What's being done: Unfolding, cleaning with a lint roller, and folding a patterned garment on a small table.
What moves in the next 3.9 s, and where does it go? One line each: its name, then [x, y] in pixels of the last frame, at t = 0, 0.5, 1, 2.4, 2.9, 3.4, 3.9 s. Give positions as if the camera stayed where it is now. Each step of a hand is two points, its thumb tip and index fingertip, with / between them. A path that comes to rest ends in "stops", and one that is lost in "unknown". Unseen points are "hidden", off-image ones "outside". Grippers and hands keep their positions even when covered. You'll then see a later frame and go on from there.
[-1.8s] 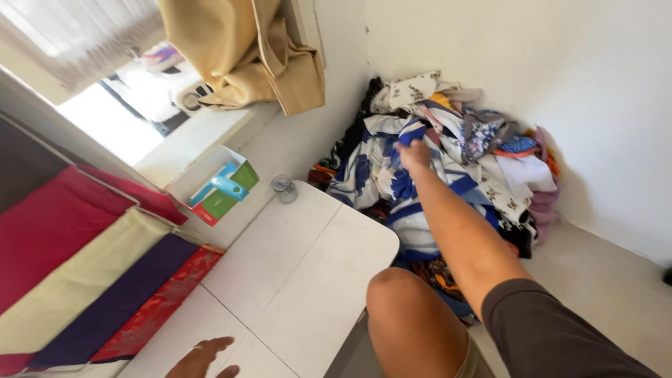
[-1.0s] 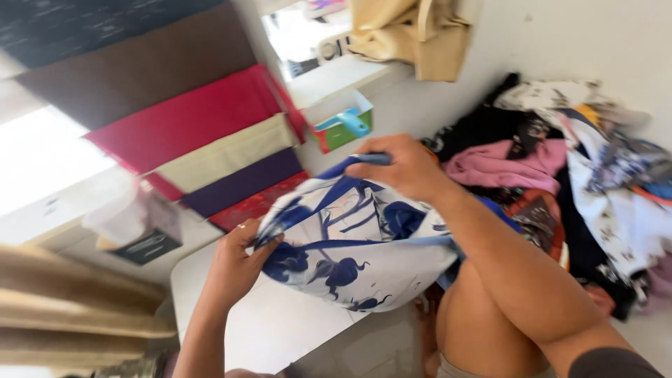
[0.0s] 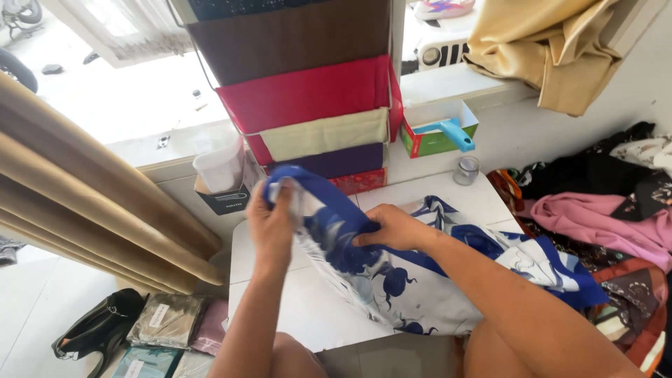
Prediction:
blue and white patterned scarf: [420, 275] [370, 271] [372, 270] [412, 233] [373, 232] [376, 228] [387, 241]
left hand: [288, 182]/[286, 195] [191, 200]/[192, 209] [147, 208]/[143, 212] [312, 212]/[303, 225] [305, 216]/[291, 239] [292, 213]/[284, 237] [296, 214]/[285, 233]
right hand: [358, 245]/[354, 231] [427, 253]/[413, 241] [400, 277]/[389, 260] [349, 276]/[359, 241] [385, 241]/[390, 207] [395, 203]/[383, 196] [410, 198]/[398, 203]

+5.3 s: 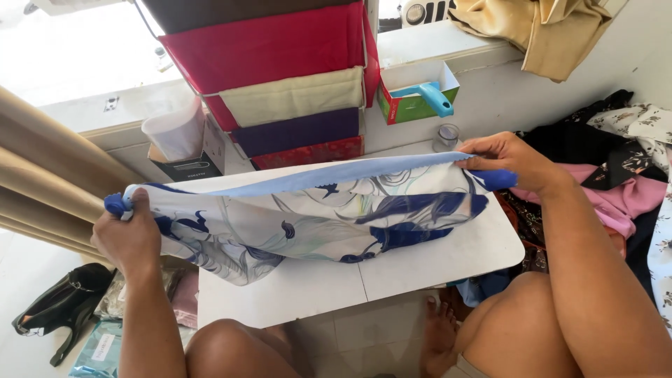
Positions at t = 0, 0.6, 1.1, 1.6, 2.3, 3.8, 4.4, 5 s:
blue and white patterned scarf: [331, 215] [352, 231] [342, 231] [353, 239] [346, 239] [343, 241] [351, 234] [353, 242]
left hand: [137, 189]/[142, 209] [200, 208]/[201, 216] [252, 162]/[272, 165] [344, 162]/[359, 188] [325, 191]/[341, 196] [323, 157]/[337, 162] [312, 189]/[323, 168] [360, 210]/[351, 170]
right hand: [461, 165]/[449, 162] [426, 286]/[435, 297] [385, 217]/[382, 222] [351, 196]/[359, 195] [365, 183]/[376, 194] [345, 187]/[346, 180] [363, 173]/[373, 126] [362, 186]/[369, 160]

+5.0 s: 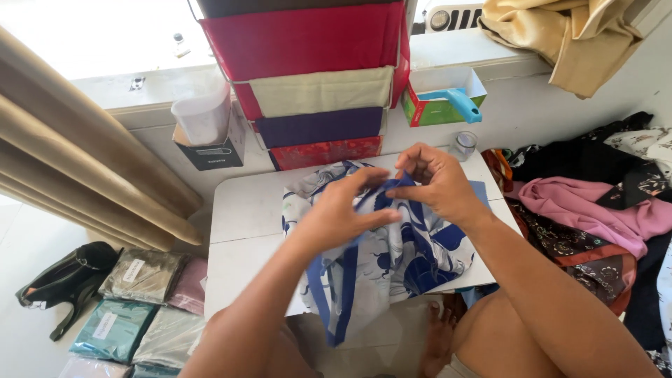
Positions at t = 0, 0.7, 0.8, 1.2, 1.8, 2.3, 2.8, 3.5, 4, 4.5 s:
blue and white patterned scarf: [380, 250] [378, 242] [381, 237] [391, 212] [385, 225] [382, 223] [377, 221] [390, 220] [399, 226] [383, 211]
left hand: [393, 219]/[383, 177] [353, 197]/[366, 181] [329, 196]/[346, 175] [238, 204]/[242, 182] [248, 215]/[249, 211] [260, 188]/[259, 190] [221, 207]/[224, 201] [223, 221]/[231, 211] [250, 240]/[244, 245] [222, 200]/[214, 178]
right hand: [391, 194]/[399, 168] [402, 183]/[407, 174] [416, 174]/[423, 163] [528, 118]/[540, 110] [546, 117]/[553, 110] [529, 123]/[536, 116] [528, 128]/[534, 124] [544, 124]/[549, 119] [550, 122]/[552, 118] [537, 124]/[544, 117]

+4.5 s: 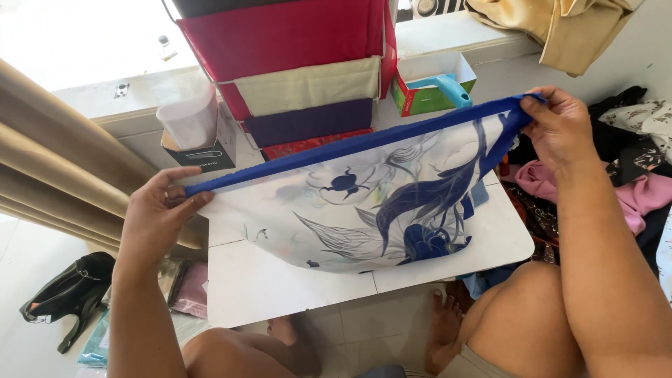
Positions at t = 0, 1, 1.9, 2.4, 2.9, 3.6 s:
blue and white patterned scarf: [373, 200] [356, 235] [362, 227] [329, 222] [316, 216] [321, 230]
left hand: [210, 198]/[201, 176] [348, 182]/[348, 176] [317, 152]/[321, 151] [221, 142]/[228, 148] [171, 144]/[171, 147] [192, 178]/[189, 174]
right hand: [528, 102]/[534, 94] [358, 182]/[358, 170] [377, 188]/[377, 182] [384, 215]/[374, 200] [380, 196]/[371, 175] [345, 206]/[350, 194]

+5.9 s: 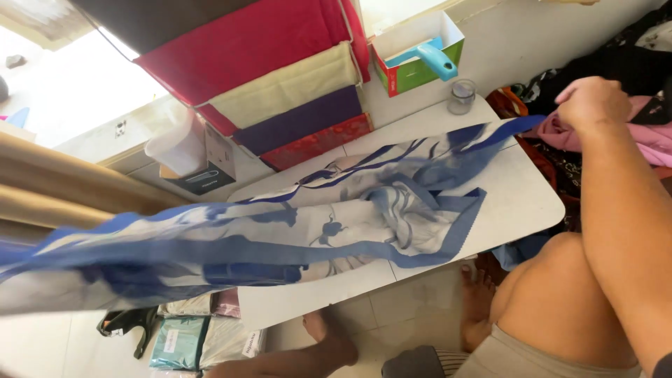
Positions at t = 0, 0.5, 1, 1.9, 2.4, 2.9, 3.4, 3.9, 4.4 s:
blue and white patterned scarf: [304, 226] [334, 220] [344, 234] [346, 231] [344, 242] [306, 238] [293, 239] [288, 238] [297, 239]
right hand: [579, 115]/[558, 107] [314, 257]/[313, 178] [309, 211]/[308, 210] [328, 206]/[320, 202] [317, 227]/[314, 216] [316, 247]/[314, 242] [350, 195]/[340, 191] [360, 190]/[353, 189] [370, 190]/[366, 179]

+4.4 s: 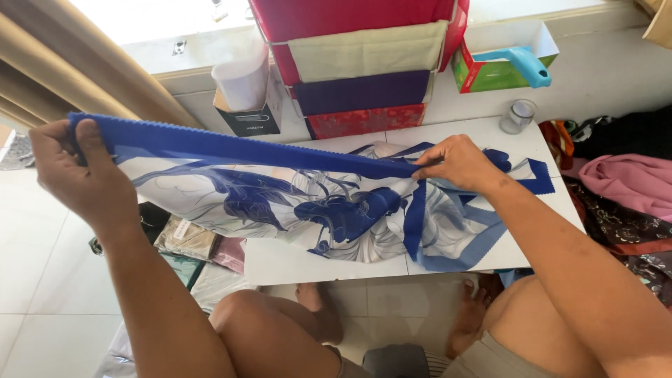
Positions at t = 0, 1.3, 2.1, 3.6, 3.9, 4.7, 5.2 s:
blue and white patterned scarf: [341, 205] [416, 241] [378, 216] [382, 199] [384, 201] [382, 207] [373, 214]
left hand: [81, 115]/[80, 128] [399, 206]/[402, 197] [335, 199]/[347, 187] [294, 196]/[306, 179] [290, 203]/[295, 192] [296, 200]/[302, 186] [260, 192]/[260, 182]
right hand: [417, 178]/[415, 167] [428, 205]/[415, 176] [416, 214]/[409, 206] [449, 215]/[455, 210] [435, 215]/[440, 209] [442, 224]/[438, 237] [503, 204]/[489, 186]

